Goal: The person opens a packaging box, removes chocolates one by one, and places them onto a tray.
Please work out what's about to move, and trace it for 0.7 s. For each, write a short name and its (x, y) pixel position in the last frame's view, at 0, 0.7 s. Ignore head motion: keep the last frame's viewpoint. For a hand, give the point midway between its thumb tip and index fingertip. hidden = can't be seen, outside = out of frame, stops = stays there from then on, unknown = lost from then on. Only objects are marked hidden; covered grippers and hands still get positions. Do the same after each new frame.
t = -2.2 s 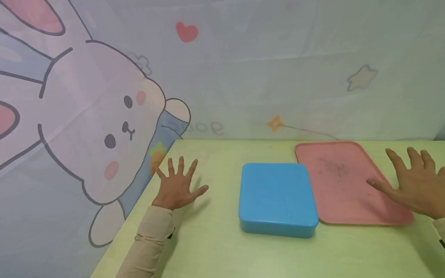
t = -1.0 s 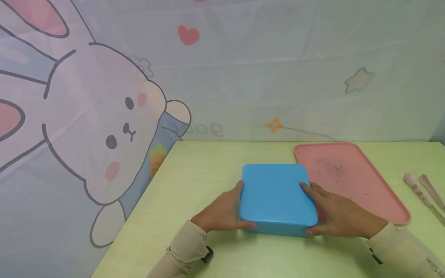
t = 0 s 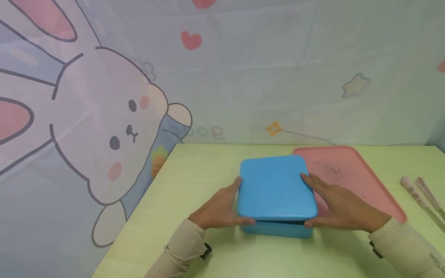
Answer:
blue square lid: (277, 188) (260, 176)
left hand: (244, 194) (235, 192)
right hand: (296, 194) (275, 174)

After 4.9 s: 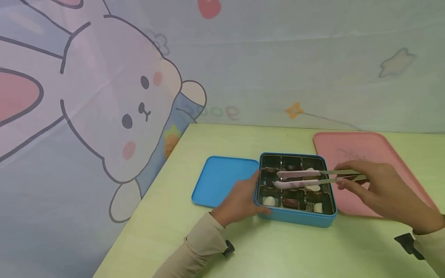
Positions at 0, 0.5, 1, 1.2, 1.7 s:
pink-tipped metal tongs: (321, 178) (291, 185) (288, 184) (288, 186) hidden
right hand: (327, 175) (291, 182) (288, 180) (287, 183) unknown

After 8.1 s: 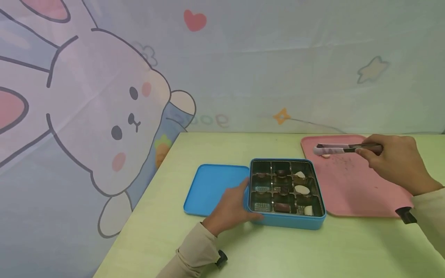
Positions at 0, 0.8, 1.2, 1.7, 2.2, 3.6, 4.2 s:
pink-tipped metal tongs: (347, 148) (362, 152) (367, 148) (332, 155) (294, 162) (277, 160) (279, 154)
dark cube chocolate: (319, 147) (343, 150) stops
brown rectangular chocolate: (261, 175) (261, 175) (261, 175) (261, 175) (261, 175) (261, 172) (259, 164)
right hand: (348, 150) (364, 152) (367, 150) (334, 158) (296, 165) (276, 155) (281, 150)

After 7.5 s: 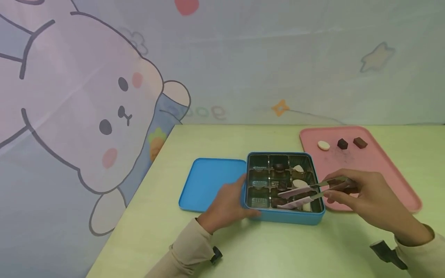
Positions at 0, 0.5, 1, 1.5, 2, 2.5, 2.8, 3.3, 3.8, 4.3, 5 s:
pink-tipped metal tongs: (314, 192) (309, 191) (304, 192) (313, 184) (346, 163) (366, 157) (364, 157) (362, 156) (354, 151) (324, 162) (296, 174)
brown rectangular chocolate: (279, 202) (279, 202) (279, 203) (280, 192) (298, 162) (331, 159) stops
right hand: (316, 188) (305, 191) (300, 189) (315, 181) (353, 164) (367, 152) (365, 153) (361, 153) (355, 149) (326, 159) (297, 170)

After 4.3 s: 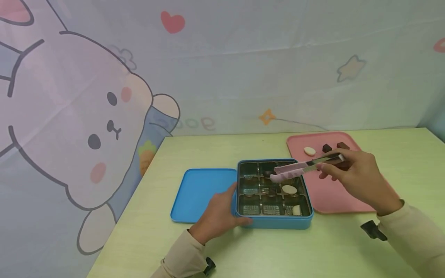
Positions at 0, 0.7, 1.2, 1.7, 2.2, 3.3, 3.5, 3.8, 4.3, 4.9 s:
pink-tipped metal tongs: (309, 166) (283, 178) (281, 178) (284, 178) (291, 173) (351, 152) (356, 155) (358, 157) (358, 158) (302, 158)
dark brown chocolate piece: (273, 191) (273, 191) (271, 191) (271, 189) (268, 184) (322, 158) (330, 159) (332, 161) (332, 165) hidden
right hand: (311, 163) (285, 174) (282, 174) (284, 176) (290, 168) (350, 148) (355, 150) (357, 154) (356, 154) (304, 156)

